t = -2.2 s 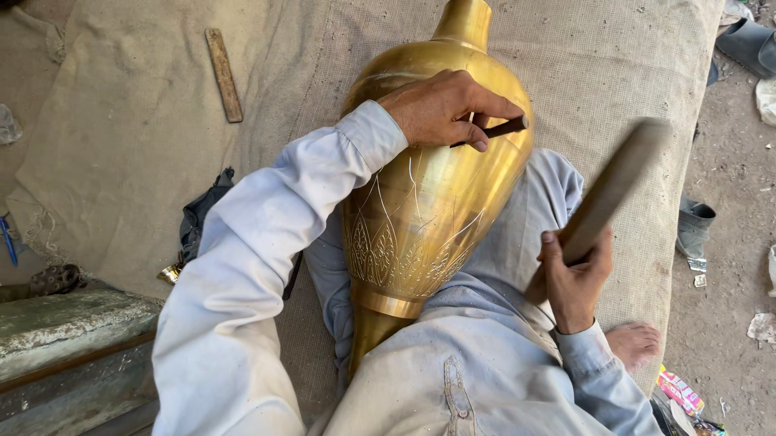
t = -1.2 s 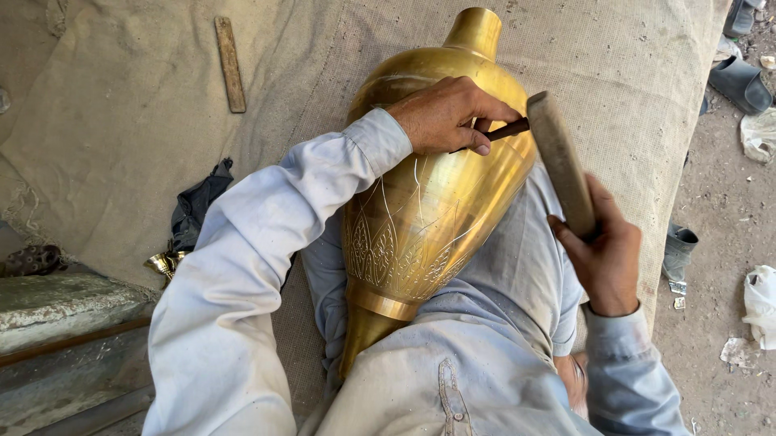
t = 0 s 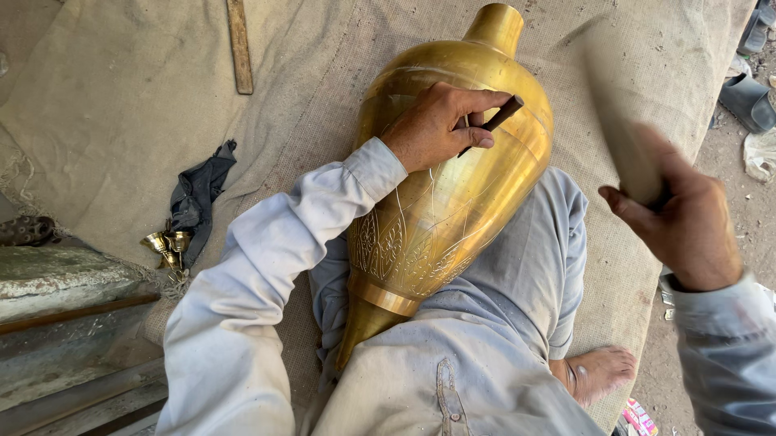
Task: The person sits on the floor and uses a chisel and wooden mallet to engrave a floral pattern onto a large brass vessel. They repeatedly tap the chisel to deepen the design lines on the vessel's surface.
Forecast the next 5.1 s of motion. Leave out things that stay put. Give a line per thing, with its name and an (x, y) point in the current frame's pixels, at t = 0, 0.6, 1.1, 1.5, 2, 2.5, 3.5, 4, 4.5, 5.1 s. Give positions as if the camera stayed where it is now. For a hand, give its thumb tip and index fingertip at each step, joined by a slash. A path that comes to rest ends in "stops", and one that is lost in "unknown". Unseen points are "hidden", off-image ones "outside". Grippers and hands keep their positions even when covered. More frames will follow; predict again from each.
dark metal chisel: (492, 124) (491, 125) (489, 129) (488, 133) (489, 136) (488, 138) (489, 148) (490, 154) (491, 162) (487, 172)
flat wooden mallet stick: (624, 131) (626, 137) (610, 155) (608, 157) (636, 158) (608, 167) (592, 189) (612, 198) (585, 223) (592, 232)
left hand: (493, 145)/(513, 97) (491, 149)/(509, 101) (491, 152)/(507, 104) (490, 155)/(508, 107) (489, 159)/(509, 111) (490, 160)/(513, 112) (487, 169)/(512, 126) (486, 175)/(520, 136) (479, 184)/(520, 146) (475, 192)/(519, 161)
right hand: (600, 200)/(628, 131) (593, 209)/(615, 138) (597, 208)/(625, 134) (594, 212)/(626, 137) (594, 223)/(629, 153) (597, 219)/(631, 153) (579, 238)/(616, 182) (570, 246)/(603, 207) (564, 257)/(602, 220) (544, 277)/(580, 238)

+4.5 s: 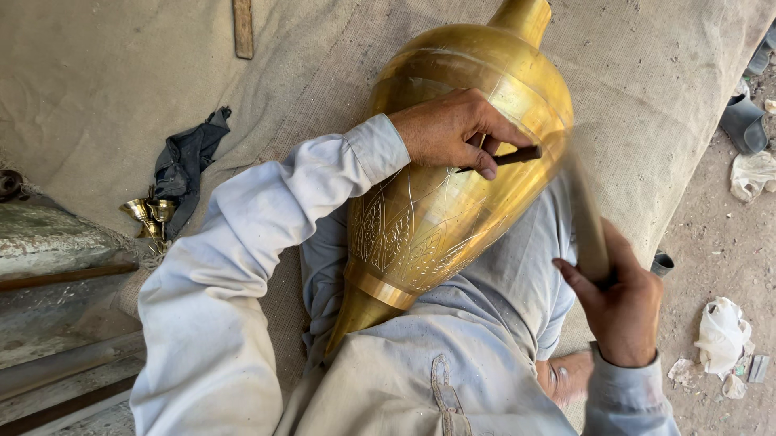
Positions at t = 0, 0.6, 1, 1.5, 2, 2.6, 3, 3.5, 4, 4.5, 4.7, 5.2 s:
dark metal chisel: (502, 159) (497, 169) (492, 172) (444, 109) (449, 105) (453, 102) (464, 107) (471, 108) (478, 112) (483, 118) (484, 120) (484, 125)
flat wooden mallet stick: (588, 230) (593, 240) (647, 264) (599, 195) (641, 107) (647, 59) (651, 103) (646, 106) (621, 123) (638, 121) (645, 118) (608, 140)
left hand: (487, 181)/(534, 146) (482, 189)/(531, 161) (479, 191)/(528, 165) (464, 116)/(446, 91) (467, 111)/(446, 78) (471, 113)/(454, 75) (481, 118)/(466, 70) (483, 124)/(475, 74) (489, 131)/(491, 77) (490, 141)/(499, 86) (489, 142)/(499, 87) (488, 145)/(498, 94)
right hand: (563, 261)/(605, 228) (540, 280)/(580, 244) (555, 288)/(597, 257) (565, 232)/(611, 187) (594, 102)/(587, 45) (603, 89)/(573, 34) (595, 96)/(589, 42) (604, 116)/(617, 52) (601, 146)/(625, 69) (601, 154)/(636, 82) (606, 148)/(653, 75) (593, 164)/(626, 100)

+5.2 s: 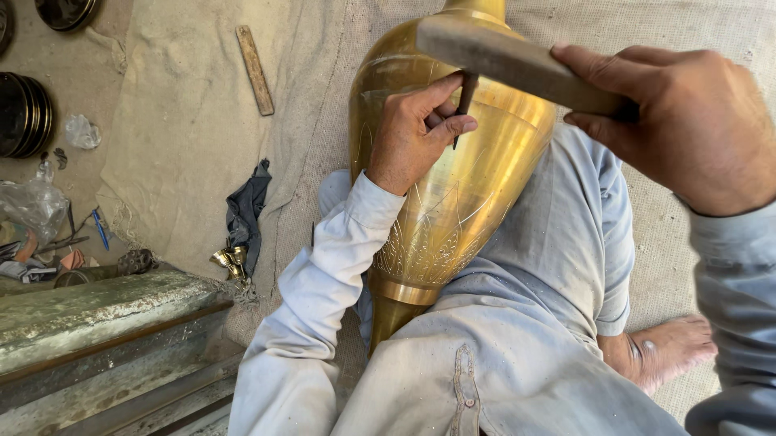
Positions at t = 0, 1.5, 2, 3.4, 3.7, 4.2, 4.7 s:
dark metal chisel: (463, 107) (459, 120) (457, 124) (445, 140) (444, 146) (441, 151) (373, 151)
flat wooden mallet stick: (576, 85) (574, 82) (571, 87) (527, 88) (552, 114) (531, 108) (577, 91)
left hand: (475, 124)/(468, 72) (471, 137)/(464, 84) (472, 142)/(460, 91) (462, 150)/(439, 111) (458, 153)/(433, 118) (457, 158)/(430, 127) (393, 156)/(363, 131)
right hand: (572, 114)/(575, 38) (561, 119)/(566, 37) (565, 134)/(560, 62) (544, 132)/(520, 84) (538, 136)/(518, 82) (538, 142)/(505, 86) (586, 132)/(606, 61)

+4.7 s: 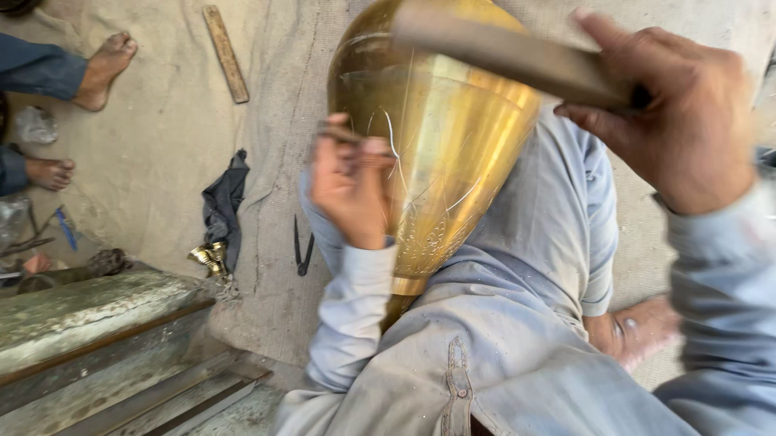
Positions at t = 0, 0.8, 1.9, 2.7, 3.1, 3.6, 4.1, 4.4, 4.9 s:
large brass vase: (429, 145) (432, 156) (406, 163) stops
dark metal chisel: (354, 138) (346, 136) (480, 76) (497, 89) (495, 81) (489, 73) (484, 66) (480, 63) (470, 62)
flat wooden mallet stick: (564, 70) (573, 50) (563, 185) (595, 138) (589, 131) (631, 118) (607, 96) (648, 77) (609, 61)
left hand: (375, 143)/(343, 117) (334, 109)/(338, 90) (476, 102)/(502, 51) (487, 109)/(527, 75) (481, 102)/(520, 68) (481, 99)/(518, 54) (484, 92)/(510, 41) (481, 89)/(504, 32) (473, 88)/(487, 32)
right hand: (573, 113)/(593, 37) (544, 30)/(546, 55) (530, 220)/(574, 175) (560, 178)/(587, 160) (563, 174)/(595, 140) (570, 156)/(600, 125) (590, 146)/(618, 94) (599, 137)/(623, 77) (608, 111)/(636, 46)

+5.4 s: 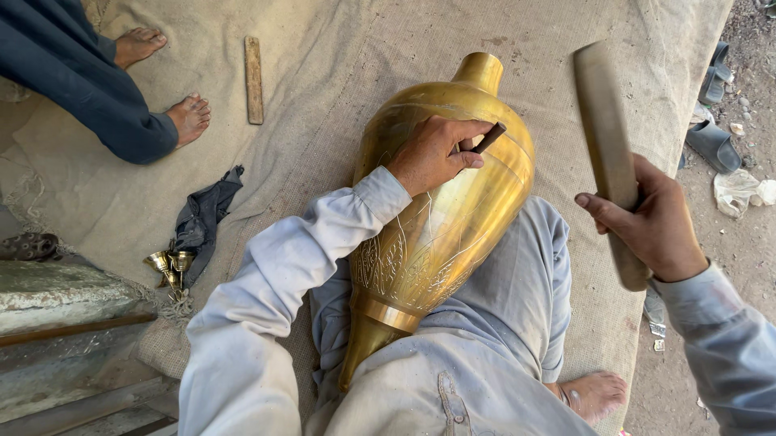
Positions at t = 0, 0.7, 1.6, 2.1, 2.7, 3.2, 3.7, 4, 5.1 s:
dark metal chisel: (480, 147) (478, 149) (477, 153) (478, 155) (479, 159) (478, 163) (479, 167) (479, 169) (479, 182)
flat wooden mallet stick: (611, 167) (581, 168) (606, 172) (591, 178) (578, 188) (603, 185) (580, 206) (581, 198) (563, 245)
left hand: (484, 165)/(495, 126) (483, 164)/(492, 127) (482, 170)/(492, 132) (481, 172)/(492, 135) (481, 176)/(494, 137) (480, 183)/(495, 141) (479, 187)/(498, 148) (477, 190)/(499, 151) (472, 201)/(500, 167)
right hand: (583, 208)/(598, 161) (580, 209)/(594, 161) (578, 213)/(593, 168) (574, 224)/(588, 179) (572, 227)/(591, 186) (571, 228)/(590, 192) (568, 241)/(588, 198) (566, 244)/(586, 206) (540, 265)/(576, 227)

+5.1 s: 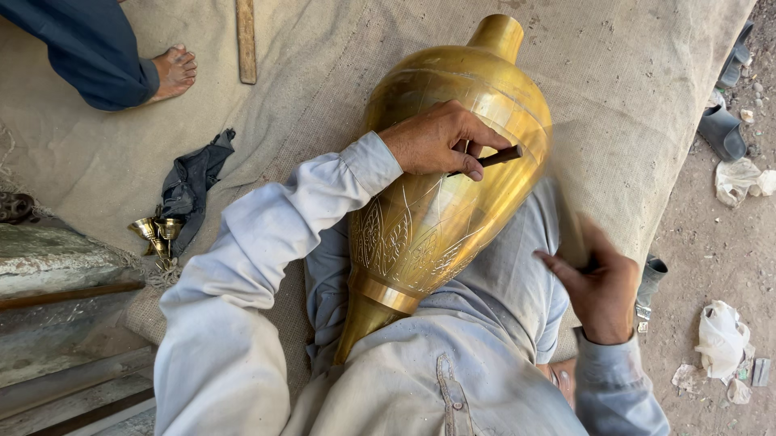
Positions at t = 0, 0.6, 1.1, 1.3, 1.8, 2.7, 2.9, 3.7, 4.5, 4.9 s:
dark metal chisel: (489, 160) (481, 171) (416, 113) (441, 115) (440, 111) (458, 116) (463, 117) (471, 128) (474, 134) (475, 137)
flat wooden mallet stick: (570, 230) (567, 243) (599, 222) (568, 173) (629, 81) (597, 79) (611, 95) (599, 125) (601, 143) (600, 150)
left hand: (479, 180)/(512, 145) (470, 189)/(509, 162) (431, 117)/(415, 97) (457, 122)/(438, 89) (457, 120)/(435, 86) (473, 130)/(460, 83) (477, 132)/(469, 85) (478, 145)/(482, 96) (481, 152)/(485, 106) (481, 155)/(487, 109)
right hand: (544, 250)/(585, 213) (530, 270)/(564, 245) (560, 244)/(595, 212) (560, 194)/(575, 142) (575, 80)/(555, 31) (570, 91)/(586, 13) (575, 112)/(582, 39) (574, 143)/(586, 87) (574, 163)/(586, 106) (571, 174)/(583, 113)

